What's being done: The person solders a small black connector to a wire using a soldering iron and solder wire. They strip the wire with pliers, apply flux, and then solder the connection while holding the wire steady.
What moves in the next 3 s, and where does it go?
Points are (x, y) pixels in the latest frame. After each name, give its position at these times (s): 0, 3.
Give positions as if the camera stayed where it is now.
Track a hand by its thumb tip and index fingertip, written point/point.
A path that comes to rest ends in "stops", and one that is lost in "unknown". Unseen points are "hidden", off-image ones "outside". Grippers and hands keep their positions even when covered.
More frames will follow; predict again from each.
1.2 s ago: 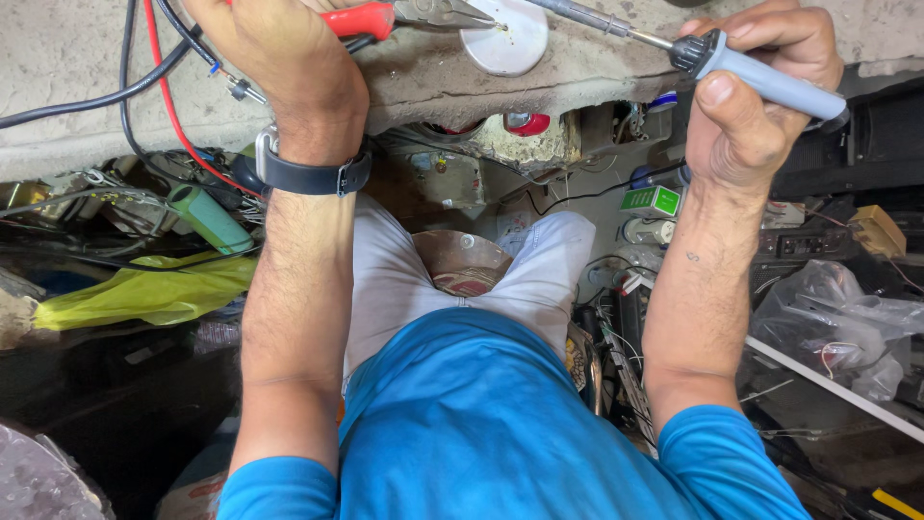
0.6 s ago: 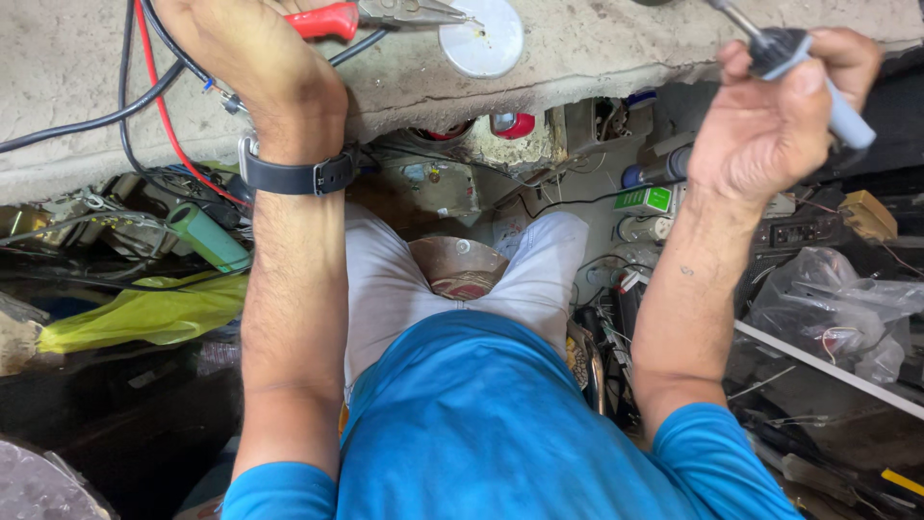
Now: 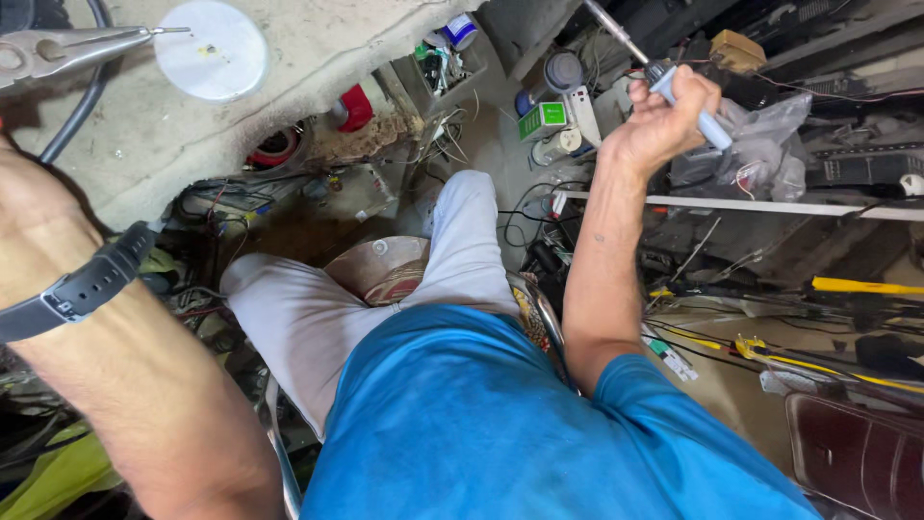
blue-grey soldering iron: (664, 79) outside
small metal pin: (173, 30) outside
right hand: (698, 64)/(687, 75) outside

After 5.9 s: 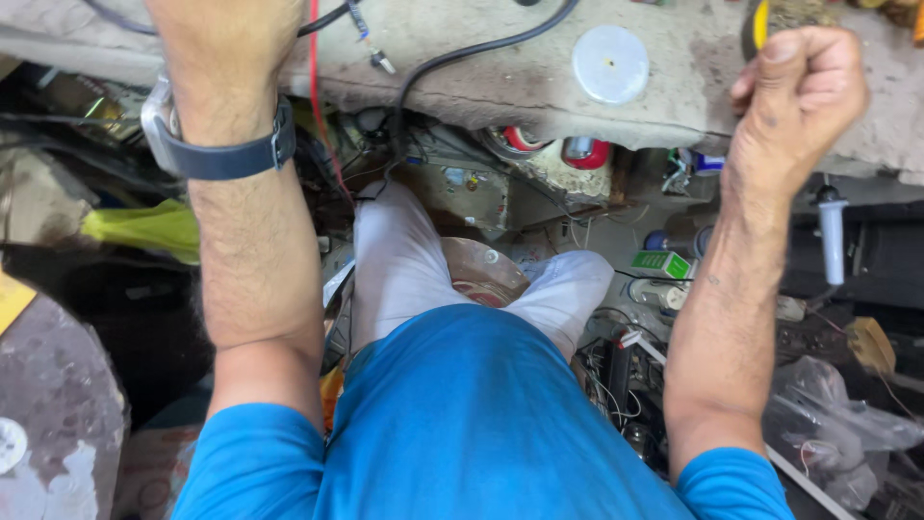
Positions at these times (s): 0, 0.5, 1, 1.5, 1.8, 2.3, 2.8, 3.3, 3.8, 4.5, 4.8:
black cable with small connector: (380, 61) (380, 61) (384, 65) (465, 32) (520, 31) (495, 20) (464, 6) outside outside outside (483, 27)
small metal pin: hidden (741, 40) (731, 47) (720, 55) (713, 60) (569, 28) (507, 14) hidden hidden hidden hidden
right hand: (784, 42)/(773, 62) (740, 55)/(756, 44) (752, 56)/(731, 73) (744, 68)/(725, 72) (733, 66)/(724, 64) (586, 30)/(601, 24) (518, 8)/(532, 11) outside/(514, 6) outside/(514, 0) outside/(508, 1) outside/(530, 28)

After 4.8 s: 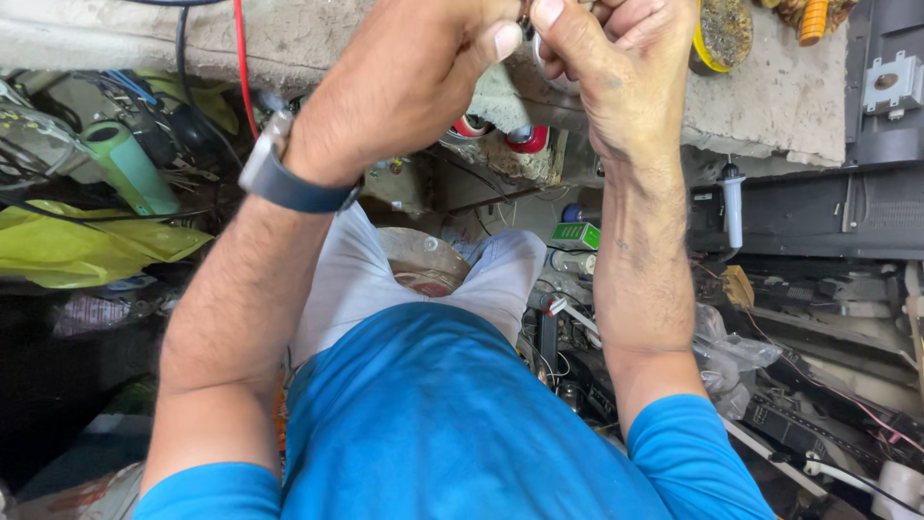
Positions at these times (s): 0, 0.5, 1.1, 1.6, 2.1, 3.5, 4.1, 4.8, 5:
red-handled pliers: hidden hidden hidden hidden hidden outside (656, 52) (630, 108) (659, 118)
black cable with small connector: (525, 25) outside (530, 17) (530, 3) (526, 6) outside (424, 0) outside outside
left hand: (512, 40)/(523, 34) (509, 4)/(517, 36) (515, 25)/(518, 36) (513, 6)/(520, 24) (516, 1)/(520, 14) (501, 5)/(515, 12) (408, 13)/(414, 5) outside outside
right hand: outside/(552, 25) outside/(559, 3) outside/(555, 18) outside/(559, 37) outside/(540, 13) unknown

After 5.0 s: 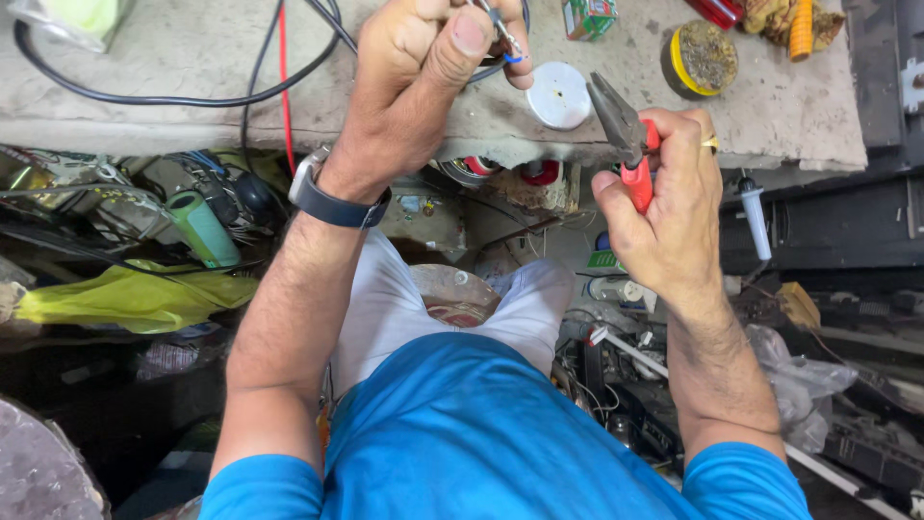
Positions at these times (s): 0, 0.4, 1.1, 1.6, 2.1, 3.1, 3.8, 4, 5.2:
red-handled pliers: (631, 144) (625, 149) (609, 129) (605, 119) (599, 119) (547, 77) (520, 55) (536, 75) (538, 78)
black cable with small connector: (495, 20) (547, 45) (531, 50) (524, 49) (516, 42) outside outside outside (451, 6)
left hand: (483, 26)/(517, 47) (540, 54)/(552, 60) (522, 55)/(538, 44) (514, 55)/(532, 39) (508, 47)/(529, 33) (448, 6)/outside outside outside (431, 18)/(468, 0)
right hand: (605, 179)/(639, 131) (601, 186)/(634, 143) (607, 164)/(636, 104) (615, 169)/(649, 82) (614, 152)/(633, 100) (565, 108)/(579, 88) (539, 113)/(567, 66) (551, 131)/(581, 77) (557, 127)/(581, 83)

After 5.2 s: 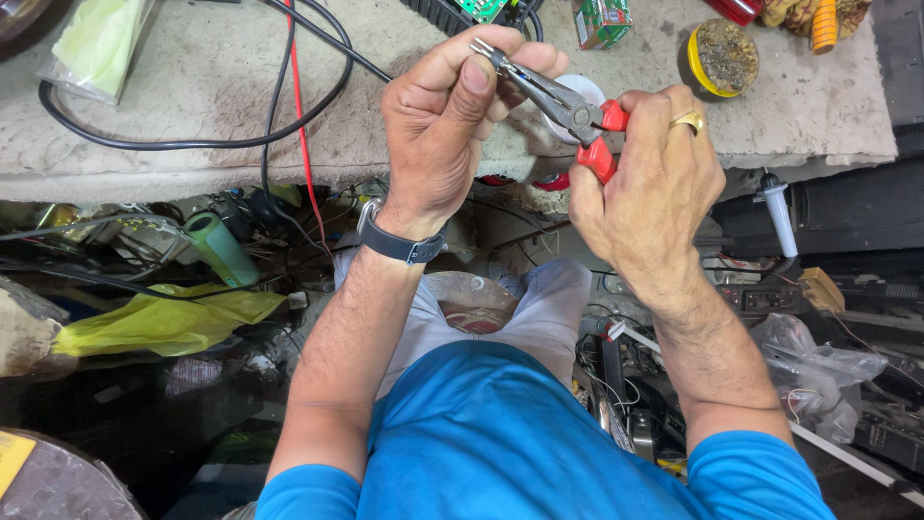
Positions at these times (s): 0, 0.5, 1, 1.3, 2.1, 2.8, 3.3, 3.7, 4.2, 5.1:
blue-grey soldering iron: (772, 188) (772, 188) (772, 188) (772, 188) (772, 188) (772, 188) (772, 188) (772, 188) (832, 250) (673, 224)
red-handled pliers: (589, 126) (568, 127) (589, 151) (604, 175) (715, 84) (661, 86) stops
black cable with small connector: (497, 58) (485, 47) (505, 68) (517, 106) (485, 105) (501, 113) (507, 117) (509, 112) (518, 106) (532, 105)
left hand: (479, 73)/(512, 49) (469, 65)/(508, 45) (493, 88)/(507, 42) (513, 126)/(518, 87) (487, 121)/(486, 91) (500, 125)/(497, 99) (502, 131)/(508, 100) (500, 127)/(508, 87) (516, 119)/(523, 90) (515, 116)/(526, 88)
right hand: (597, 159)/(625, 118) (568, 164)/(600, 131) (581, 173)/(612, 139) (593, 184)/(620, 148) (678, 82)/(708, 67) (640, 93)/(695, 52) (700, 131)/(721, 137) (811, 211)/(744, 210) (882, 263)/(832, 255) (666, 255)/(711, 240)

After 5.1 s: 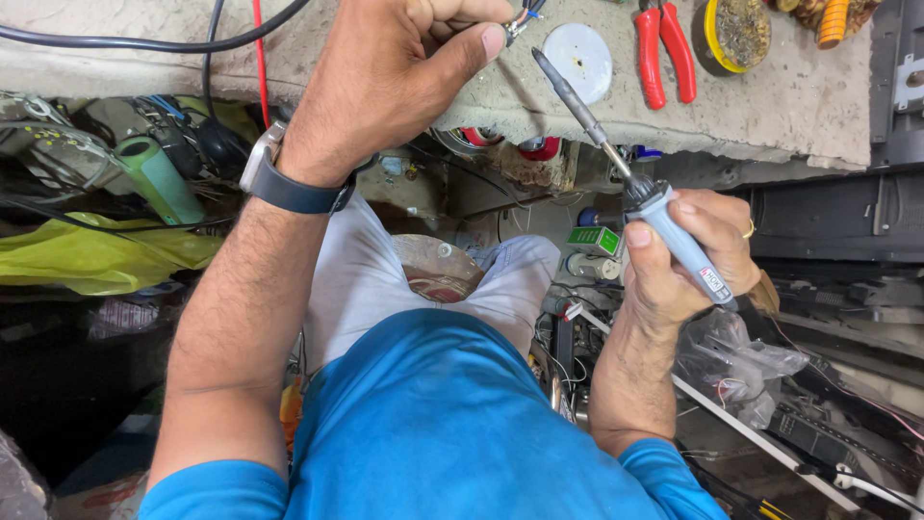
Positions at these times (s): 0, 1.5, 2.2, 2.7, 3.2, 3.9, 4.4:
blue-grey soldering iron: (642, 195) (614, 176) (611, 176) (606, 177) (597, 179) (659, 179) (785, 208)
left hand: (489, 41)/(505, 9) (484, 42)/(501, 10) (491, 36)/(500, 11) (487, 36)/(495, 16) (480, 33)/(478, 30) (477, 27)/(470, 50) (503, 48)/(477, 62)
right hand: (631, 226)/(679, 214) (605, 212)/(649, 200) (604, 212)/(647, 201) (600, 212)/(643, 204) (593, 215)/(637, 206) (639, 216)/(685, 200) (827, 246)/(780, 225)

